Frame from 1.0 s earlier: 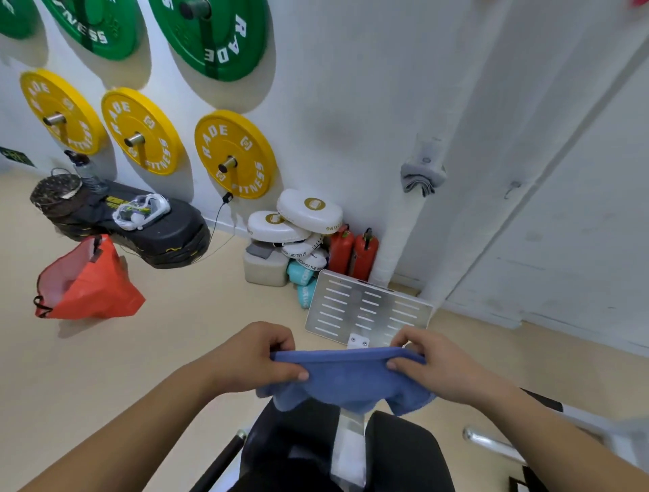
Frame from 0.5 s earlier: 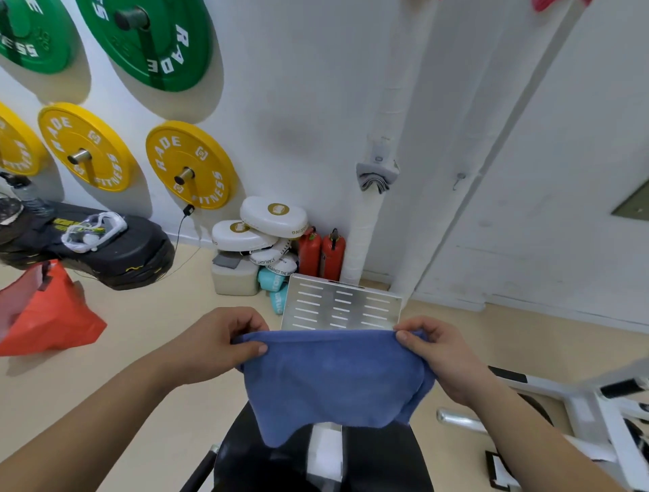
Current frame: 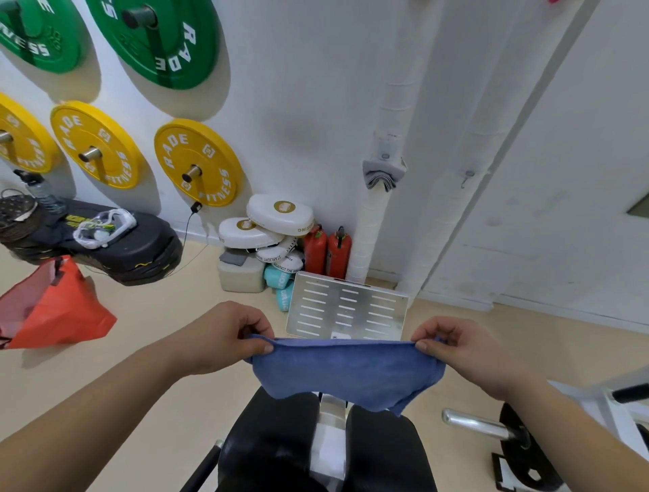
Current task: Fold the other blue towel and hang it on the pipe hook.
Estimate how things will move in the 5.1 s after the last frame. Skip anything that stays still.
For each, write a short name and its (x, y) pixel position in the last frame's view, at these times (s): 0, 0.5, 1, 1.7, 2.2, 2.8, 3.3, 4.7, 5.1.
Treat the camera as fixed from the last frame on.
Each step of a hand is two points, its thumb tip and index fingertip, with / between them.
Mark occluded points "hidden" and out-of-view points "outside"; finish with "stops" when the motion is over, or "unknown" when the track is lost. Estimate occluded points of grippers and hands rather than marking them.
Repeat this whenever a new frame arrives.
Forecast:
blue towel: (345, 371) (351, 366) (318, 364) (256, 470) (272, 438) (257, 440) (227, 427) (270, 429) (294, 415)
left hand: (266, 347)/(270, 346) (276, 339)/(265, 334) (239, 356)/(244, 353) (180, 465)/(182, 474) (214, 399)/(218, 402) (235, 419)/(227, 435) (201, 395)/(203, 388) (265, 441)/(256, 420) (298, 420)/(293, 414)
right hand: (419, 345)/(414, 345) (439, 350)/(433, 352) (406, 382)/(398, 370) outside (336, 414)/(331, 413) (284, 445)/(292, 421) (254, 443)/(260, 418) (268, 464)/(277, 423) (307, 451)/(297, 437)

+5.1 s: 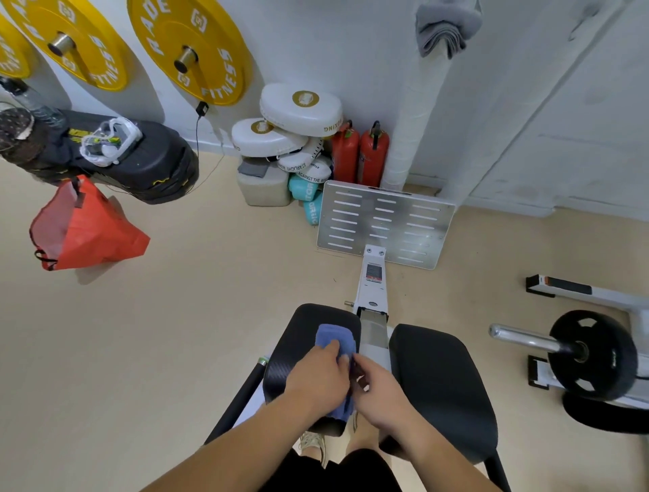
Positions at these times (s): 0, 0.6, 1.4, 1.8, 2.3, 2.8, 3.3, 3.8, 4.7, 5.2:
blue towel: (338, 347) (342, 375) outside (151, 403) outside (140, 119) (312, 10) outside (575, 25) (574, 30)
left hand: (343, 354)/(336, 345) (343, 381)/(333, 355) outside/(300, 479) (110, 424)/(92, 381) outside (106, 126)/(112, 93) (282, 10)/outside outside (551, 22)/(550, 28) (567, 21)/(581, 29)
right hand: (355, 383)/(342, 369) (361, 394)/(364, 356) outside/(387, 462) (204, 391)/(195, 350) (24, 248)/(2, 218) (177, 135)/(172, 102) (329, 20)/outside outside (600, 18)/(601, 18) (590, 23)/(585, 24)

